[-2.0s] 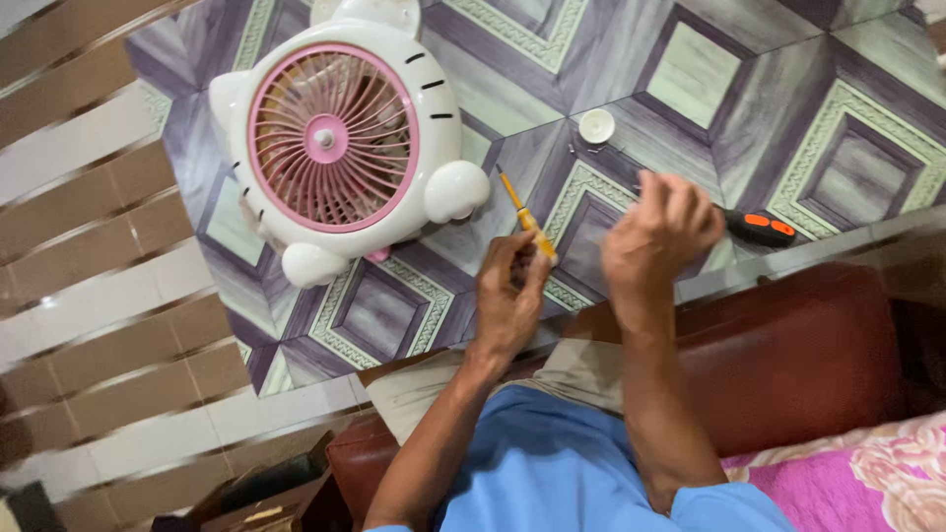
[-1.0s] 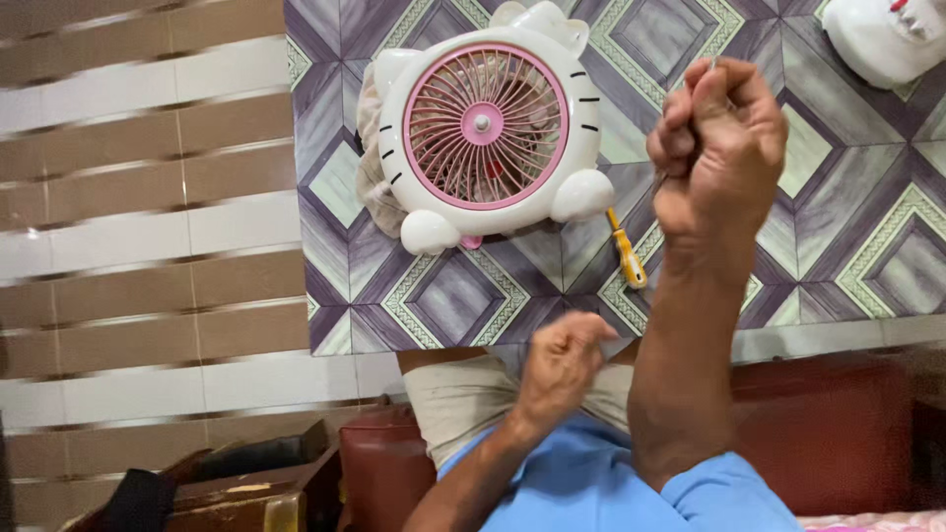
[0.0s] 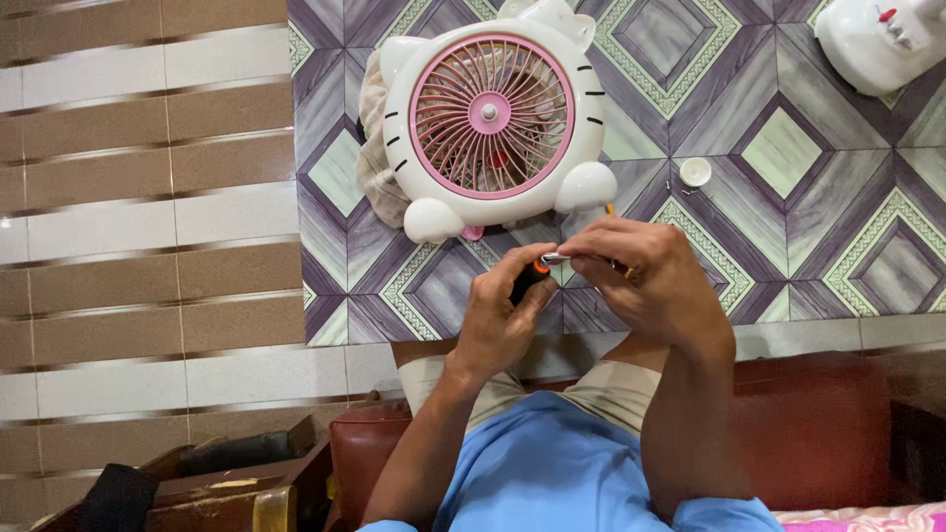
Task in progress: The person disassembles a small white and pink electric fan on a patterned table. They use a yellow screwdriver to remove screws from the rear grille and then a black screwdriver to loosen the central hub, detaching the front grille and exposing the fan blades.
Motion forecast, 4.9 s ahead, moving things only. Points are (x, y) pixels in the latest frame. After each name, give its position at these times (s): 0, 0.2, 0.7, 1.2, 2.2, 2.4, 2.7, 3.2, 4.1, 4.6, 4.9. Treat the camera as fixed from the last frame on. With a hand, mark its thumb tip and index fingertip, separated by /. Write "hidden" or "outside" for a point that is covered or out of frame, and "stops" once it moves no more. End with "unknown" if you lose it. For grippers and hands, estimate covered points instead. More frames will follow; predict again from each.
black and orange screwdriver handle: (529, 278) (537, 287) hidden hidden (553, 361) (549, 354) (560, 312) (567, 227) (586, 188) stops
metal screwdriver shaft: (557, 257) (556, 272) (564, 272) (572, 273) (583, 280) (580, 276) (575, 269) (523, 174) (528, 142) stops
left hand: (555, 284)/(552, 247) (549, 298)/(553, 257) (550, 308)/(553, 303) (555, 305)/(567, 318) (569, 297)/(588, 299) (560, 314)/(587, 311) (582, 303)/(579, 277) (556, 227)/(552, 202) (507, 157)/(493, 116) stops
right hand: (568, 261)/(560, 248) (586, 276)/(566, 265) (551, 283)/(547, 246) (599, 234)/(582, 235) (592, 241)/(580, 254) (595, 228)/(581, 242) (581, 214)/(571, 230) (562, 236)/(564, 192) (575, 190)/(565, 155) (569, 190)/(561, 156) (563, 178)/(555, 148)

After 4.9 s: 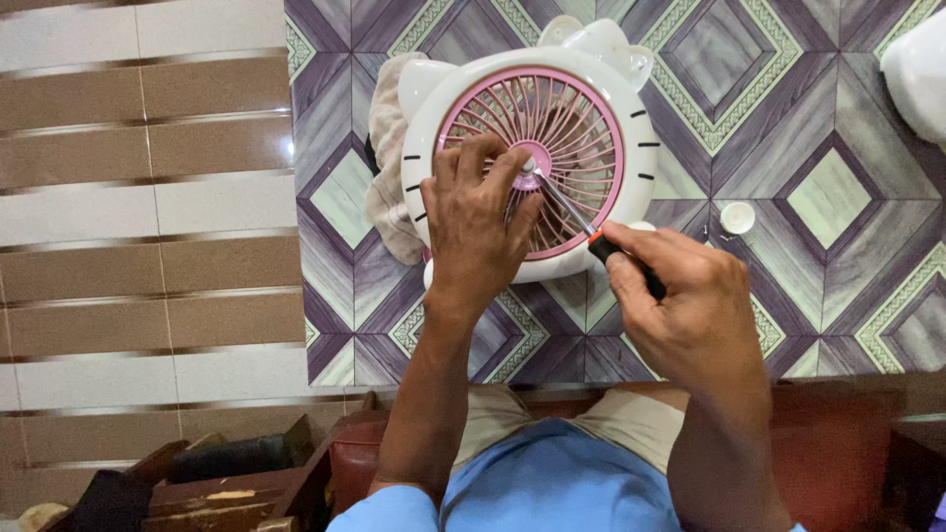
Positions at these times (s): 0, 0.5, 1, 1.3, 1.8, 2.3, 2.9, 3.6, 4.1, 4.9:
white and pink cat-shaped fan: (531, 161) (531, 161) (531, 161) (531, 161) (527, 170) (540, 166) (536, 169) (544, 169) (540, 169) (531, 180)
black and orange screwdriver handle: (624, 263) (633, 256) (652, 246) (662, 221) (578, 170) (603, 170) (698, 255) (716, 296) (711, 286) (736, 267)
metal screwdriver shaft: (563, 202) (575, 193) (607, 164) (642, 131) (529, 103) (555, 100) (647, 179) (663, 242) (652, 226) (690, 168)
left hand: (539, 202)/(526, 155) (536, 173)/(535, 156) (534, 171)/(527, 164) (497, 171)/(478, 148) (470, 169)/(438, 126) (486, 152)/(472, 114) (546, 218)/(515, 144) (605, 288)/(568, 145) (612, 279)/(555, 161) (599, 266)/(571, 246)
right hand: (606, 250)/(599, 212) (624, 253)/(623, 217) (632, 239)/(641, 209) (659, 208)/(652, 209) (538, 181)/(581, 165) (552, 184)/(599, 173) (665, 257)/(687, 206) (707, 309)/(704, 266) (689, 292)/(694, 250) (701, 257)/(732, 223)

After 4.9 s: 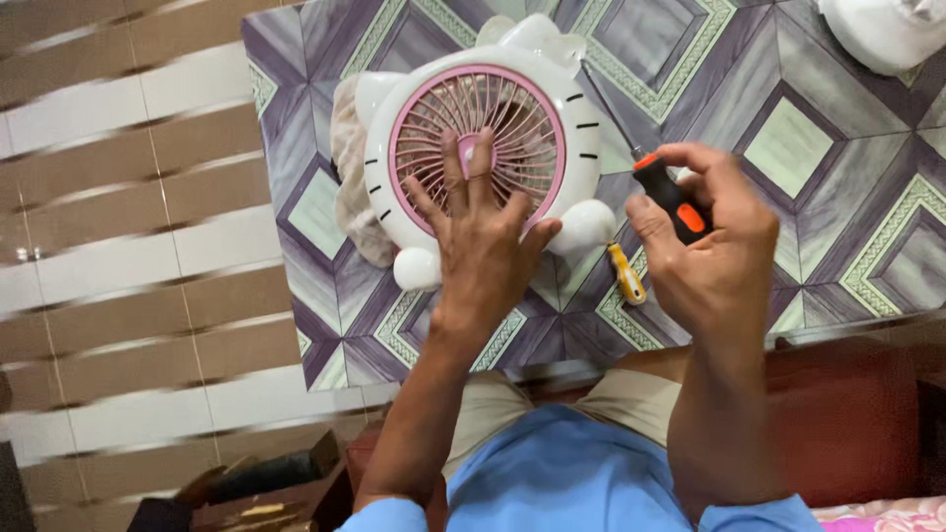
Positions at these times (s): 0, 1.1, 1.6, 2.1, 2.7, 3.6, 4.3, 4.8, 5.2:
black and orange screwdriver handle: (673, 198) (659, 225) (588, 150) (570, 155) (560, 175) (609, 209) (658, 90) (641, 115) (645, 96)
metal screwdriver shaft: (610, 109) (619, 142) (574, 49) (535, 72) (516, 79) (495, 200) (530, 131) stops
left hand: (560, 225)/(530, 209) (552, 205)/(526, 216) (542, 208)/(530, 210) (540, 202)/(527, 198) (544, 207)/(530, 204) (506, 207)/(498, 169) (491, 170)/(474, 136) (491, 165)/(475, 146) (491, 160)/(475, 144)
right hand: (639, 195)/(661, 156) (616, 225)/(637, 219) (531, 169)/(574, 155) (526, 165)/(567, 148) (563, 167)/(570, 109) (645, 206)/(557, 178) (579, 107)/(576, 113) (554, 131)/(570, 118) (569, 118)/(569, 105)

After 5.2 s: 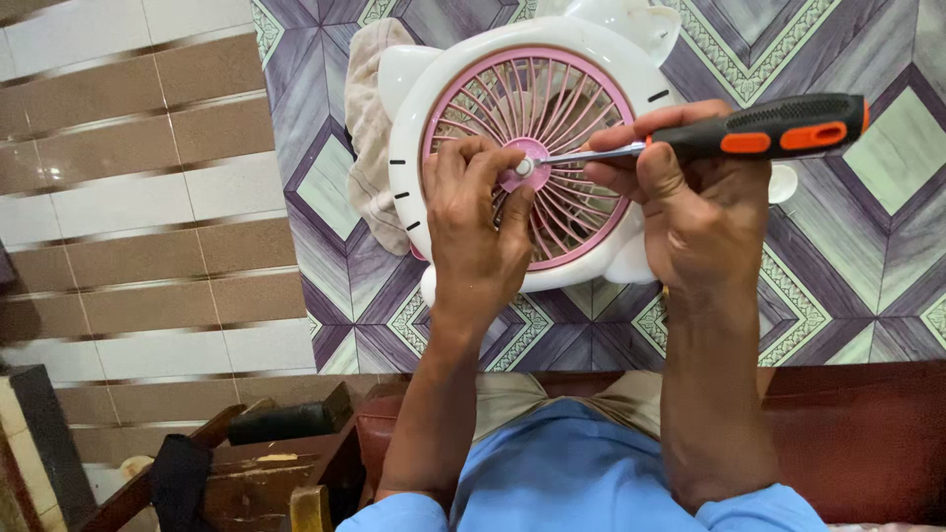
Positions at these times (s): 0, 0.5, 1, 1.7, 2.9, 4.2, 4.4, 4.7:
white and pink cat-shaped fan: (528, 158) (528, 158) (528, 158) (528, 158) (565, 257) (596, 278) (589, 287) (587, 291)
black and orange screwdriver handle: (761, 130) (773, 121) (795, 119) (818, 135) (729, 298) stops
left hand: (538, 176)/(520, 155) (520, 171)/(519, 157) (524, 170)/(523, 145) (522, 161)/(521, 144) (515, 277)/(446, 242) (562, 374)/(485, 327) (532, 374)/(458, 315) (504, 382)/(449, 306)
right hand: (649, 143)/(649, 122) (672, 126)/(657, 116) (666, 128)/(653, 115) (663, 121)/(657, 109) (658, 245)/(651, 264) (635, 281)/(630, 290) (675, 271)/(664, 275) (665, 256)/(694, 211)

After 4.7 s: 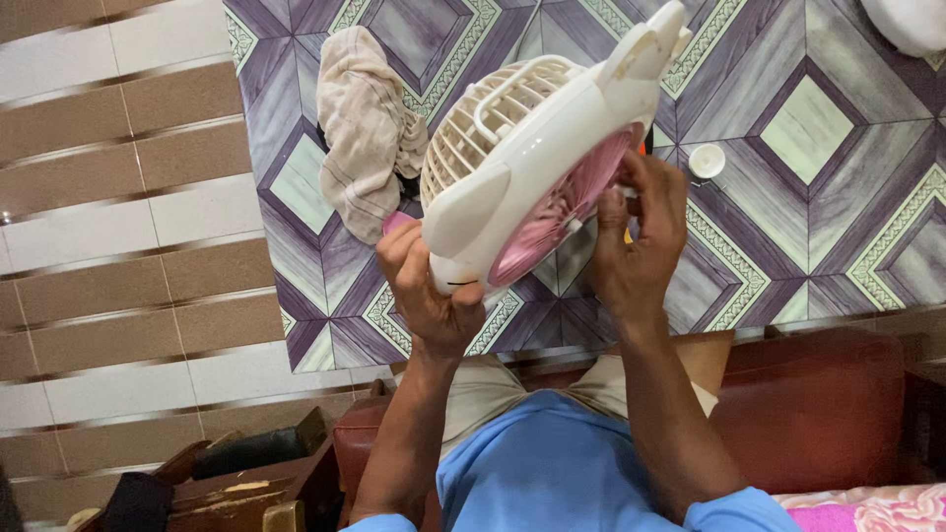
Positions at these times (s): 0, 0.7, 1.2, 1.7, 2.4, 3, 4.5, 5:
white and pink cat-shaped fan: (540, 171) (538, 171) (535, 169) (537, 167) (540, 172) (543, 179) (538, 200) (545, 200)
left hand: (481, 294)/(429, 234) (465, 296)/(434, 233) (463, 294)/(432, 234) (465, 293)/(434, 233) (459, 291)/(437, 235) (434, 251)/(453, 196) (437, 296)/(481, 237) (455, 312)/(499, 236)
right hand: (606, 185)/(624, 147) (602, 204)/(612, 168) (581, 227)/(583, 231) (561, 225)/(577, 220) (565, 227)/(582, 220) (563, 231)/(575, 230) (436, 296)/(478, 275) (469, 315)/(506, 293)

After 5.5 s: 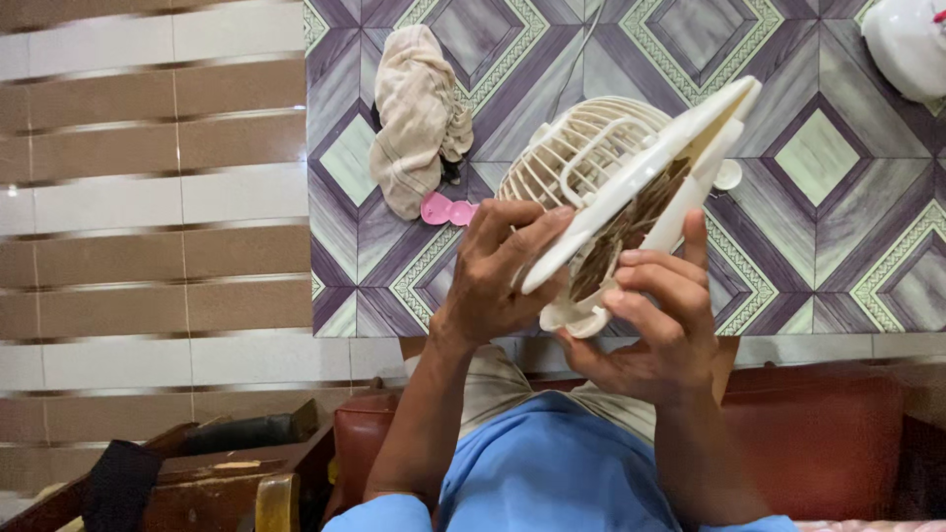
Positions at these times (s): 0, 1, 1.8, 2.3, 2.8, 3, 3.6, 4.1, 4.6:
white and pink cat-shaped fan: (613, 195) (629, 194) (580, 217) (593, 215) (592, 215) (592, 206) (574, 198) (568, 202) (568, 204)
left hand: (567, 268)/(561, 211) (564, 255)/(562, 218) (492, 215)/(478, 185) (490, 128)/(475, 93) (472, 102)/(454, 65) (442, 58)/(456, 54) (513, 70)/(475, 66) (483, 99)/(463, 80) (489, 99)/(462, 81)
right hand: (557, 323)/(617, 301) (563, 318)/(617, 269) (754, 159)/(762, 121) (736, 207)/(756, 179) (713, 264)/(742, 250) (690, 269)/(725, 264) (621, 324)/(664, 258) (633, 311)/(673, 264) (636, 302)/(666, 274)

